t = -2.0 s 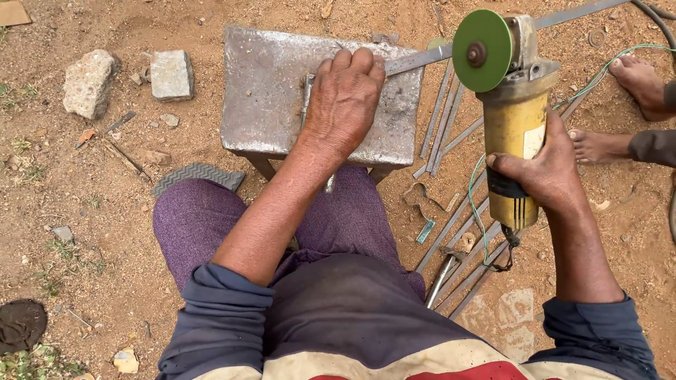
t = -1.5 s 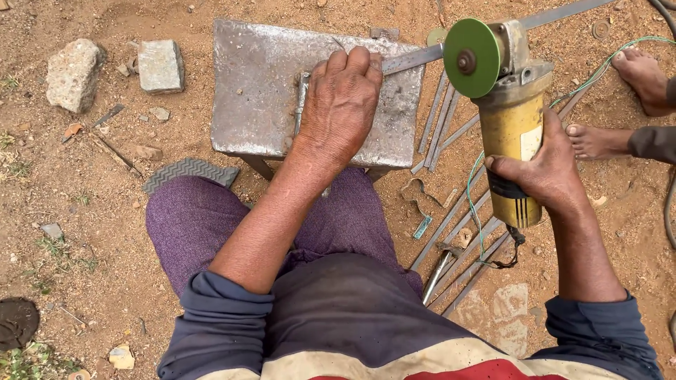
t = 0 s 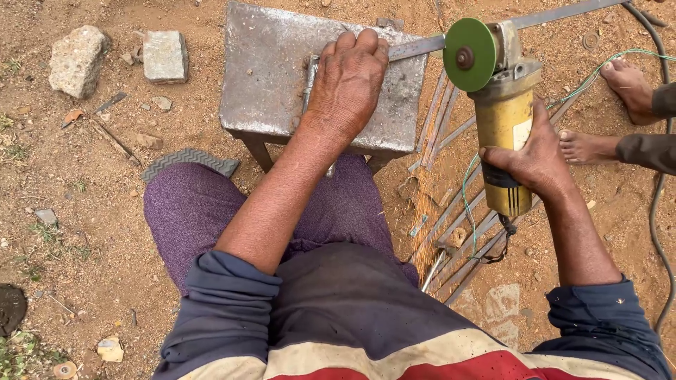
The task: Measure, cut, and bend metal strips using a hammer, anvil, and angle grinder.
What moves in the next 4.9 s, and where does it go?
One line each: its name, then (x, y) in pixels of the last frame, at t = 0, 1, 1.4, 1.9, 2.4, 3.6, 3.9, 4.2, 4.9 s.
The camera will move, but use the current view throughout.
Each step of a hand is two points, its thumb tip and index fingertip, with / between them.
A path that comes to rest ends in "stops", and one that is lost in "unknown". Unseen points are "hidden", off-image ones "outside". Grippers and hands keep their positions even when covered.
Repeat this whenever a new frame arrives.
yellow angle grinder with green disc: (504, 121) (502, 112) (502, 110) (520, 161) (468, 147) (425, 127) (440, 122) (486, 64) (463, 65)
long flat metal strip: (523, 21) (529, 18) (529, 15) (456, 31) (385, 67) (467, 45) (386, 67) (413, 61) (345, 102)
left hand: (373, 64)/(380, 42) (370, 62)/(379, 42) (369, 62)/(377, 41) (313, 69)/(325, 43) (252, 118)/(256, 91) (258, 118)/(255, 94) (270, 124)/(251, 97) (256, 122)/(230, 98) (197, 177)/(171, 165)
right hand: (488, 154)/(520, 104) (485, 144)/(520, 97) (484, 142)/(516, 96) (492, 192)/(526, 146) (450, 187)/(480, 130) (415, 171)/(447, 105) (427, 160)/(451, 96) (474, 94)/(479, 31) (464, 83)/(443, 53)

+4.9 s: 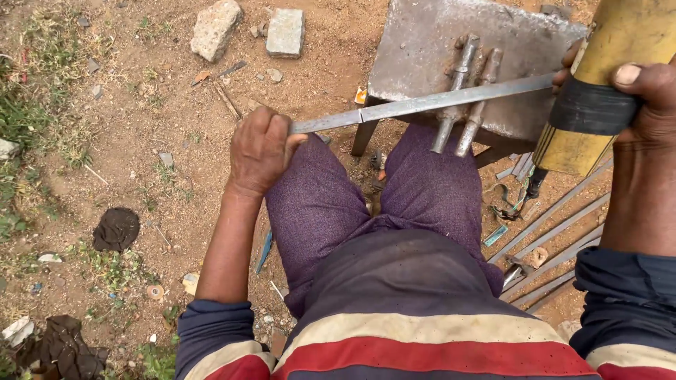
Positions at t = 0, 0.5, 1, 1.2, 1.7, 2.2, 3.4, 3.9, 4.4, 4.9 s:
yellow angle grinder with green disc: (613, 72) (575, 71) (573, 72) (570, 77) (618, 170) (624, 202) (621, 211) (610, 225) (586, 229) (604, 229)
long flat metal strip: (465, 96) (459, 98) (572, 81) stops
short flat metal piece: hidden hidden (322, 124) (326, 83) (485, 87) (503, 76) (496, 83) (505, 85) (485, 96) (531, 117)
left hand: (314, 138)/(292, 124) (341, 123)/(335, 109) (294, 134)/(272, 126) (297, 116)/(295, 94) (443, 82)/(447, 74) (453, 88)/(469, 67) (452, 88)/(451, 77) (455, 85)/(464, 77) (442, 93)/(447, 86) (470, 129)/(484, 116)
right hand: (614, 88)/(588, 60) (597, 73)/(557, 62) (574, 84)/(546, 65) (579, 86)/(545, 58) (614, 194)/(599, 164) (611, 226)/(608, 194) (593, 237)/(615, 202) (586, 245)/(612, 209) (569, 251)/(583, 212) (587, 261)/(589, 210)

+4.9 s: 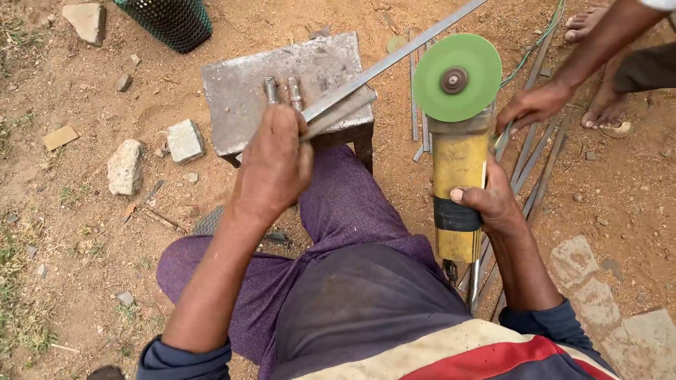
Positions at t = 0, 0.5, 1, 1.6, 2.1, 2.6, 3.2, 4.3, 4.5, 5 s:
yellow angle grinder with green disc: (459, 158) (448, 140) (445, 139) (459, 136) (558, 184) (509, 187) (466, 184) (512, 226) (518, 221) (523, 219)
short flat metal piece: (336, 113) (447, 245) (454, 230) (452, 239) (377, 167) (308, 186) (334, 191) hidden hidden hidden
left hand: (303, 145)/(299, 133) (431, 248)/(445, 211) (442, 230)/(447, 196) (440, 233)/(441, 201) (375, 191)/(371, 186) (304, 204)/(302, 200) (319, 206)/(315, 194) (344, 197)/(340, 184) (353, 190)/(350, 178) (390, 156)/(389, 135)
right hand: (456, 192)/(449, 149) (457, 140)/(430, 140) (449, 143)/(430, 146) (463, 148)/(439, 148) (550, 214)/(532, 183) (499, 216)/(500, 181) (458, 216)/(462, 181) (500, 252)/(510, 216) (504, 248)/(516, 214) (509, 245)/(525, 208)

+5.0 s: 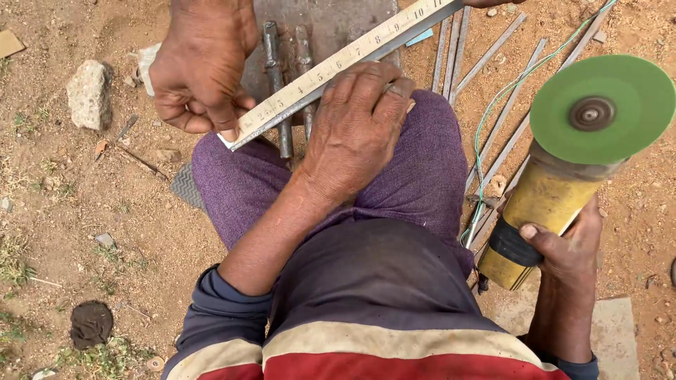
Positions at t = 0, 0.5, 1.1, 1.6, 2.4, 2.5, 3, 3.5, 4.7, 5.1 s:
yellow angle grinder with green disc: (551, 195) (562, 195) (558, 200) (571, 190) (643, 172) (639, 172) (619, 170) (621, 165) (567, 170) (561, 171)
left hand: (407, 110)/(410, 82) (446, 117)/(448, 96) outside/(426, 7) (474, 139)/(469, 125) (534, 239)/(535, 195) (534, 244)/(535, 197) (525, 248)/(519, 205) (468, 209)/(471, 185) (424, 164)/(424, 139) (411, 149)/(413, 119)
right hand: (529, 225)/(554, 181) (540, 225)/(567, 178) (534, 227)/(562, 187) (552, 217)/(571, 175) (672, 185)/(632, 146) (666, 184)/(624, 147) (639, 186)/(612, 152) (590, 190)/(609, 153) (542, 197)/(580, 147) (534, 200)/(568, 151)

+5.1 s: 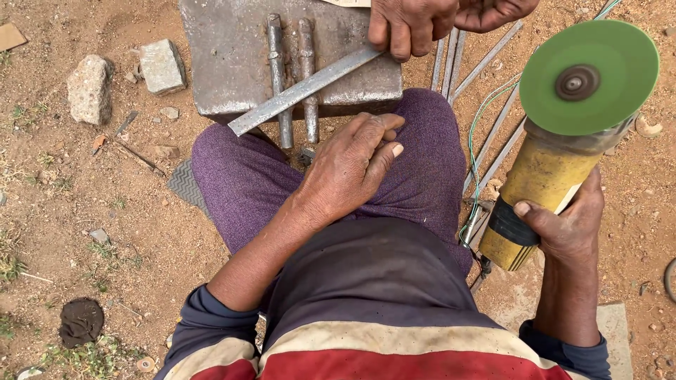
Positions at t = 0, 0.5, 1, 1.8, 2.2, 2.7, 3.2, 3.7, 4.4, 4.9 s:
yellow angle grinder with green disc: (549, 174) (547, 179) (542, 171) (539, 164) (538, 165) (539, 161) (538, 158) (536, 159) (538, 127) (531, 89)
long flat metal strip: (312, 84) (312, 84) (331, 69) (348, 69) (349, 75) (348, 76) (350, 74) (376, 59) (384, 55) (385, 56)
left hand: (397, 150)/(399, 120) (384, 145)/(383, 113) (313, 129)/(301, 93) (310, 122)/(299, 88) (300, 119)/(291, 86) (303, 120)/(291, 86) (307, 117)/(296, 85) (361, 96)/(360, 60) (355, 84)/(352, 55) (353, 94)/(356, 53)
right hand: (521, 203)/(557, 155) (520, 205)/(556, 159) (516, 198)/(551, 151) (514, 194)/(550, 141) (513, 191)/(552, 141) (514, 188)/(552, 136) (514, 187)/(548, 134) (512, 188)/(547, 129) (515, 160)/(550, 107) (514, 123)/(546, 60)

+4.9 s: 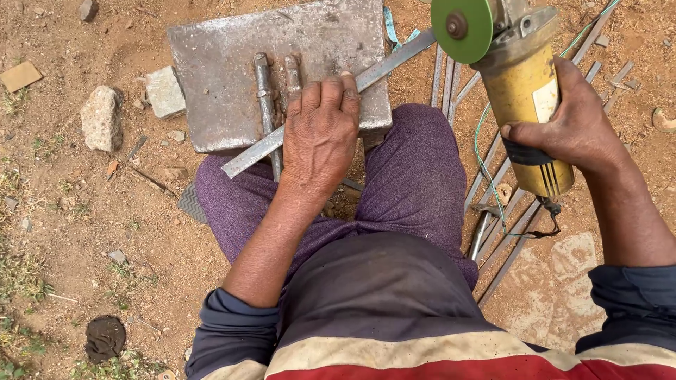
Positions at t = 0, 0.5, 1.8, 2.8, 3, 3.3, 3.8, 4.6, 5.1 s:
yellow angle grinder with green disc: (523, 95) (521, 86) (531, 124) (515, 135) (511, 138) (505, 145) (496, 142) (484, 121) (484, 120)
long flat metal strip: (375, 73) (374, 73) (386, 66) (362, 112) (367, 110) (362, 114) (357, 114) (350, 112) (348, 111)
left hand: (345, 111)/(346, 73) (343, 112)/(345, 73) (344, 106)/(341, 74) (291, 170)/(266, 166) (298, 170)/(271, 161) (306, 176)/(276, 163) (303, 168)/(270, 160) (296, 164)/(268, 155) (296, 163)/(265, 157)
right hand: (508, 130)/(537, 66) (509, 124)/(535, 59) (517, 163)/(543, 105) (499, 172)/(522, 119) (495, 174)/(519, 122) (488, 185)/(510, 124) (482, 176)/(508, 114) (471, 160)/(498, 96) (473, 160)/(498, 95)

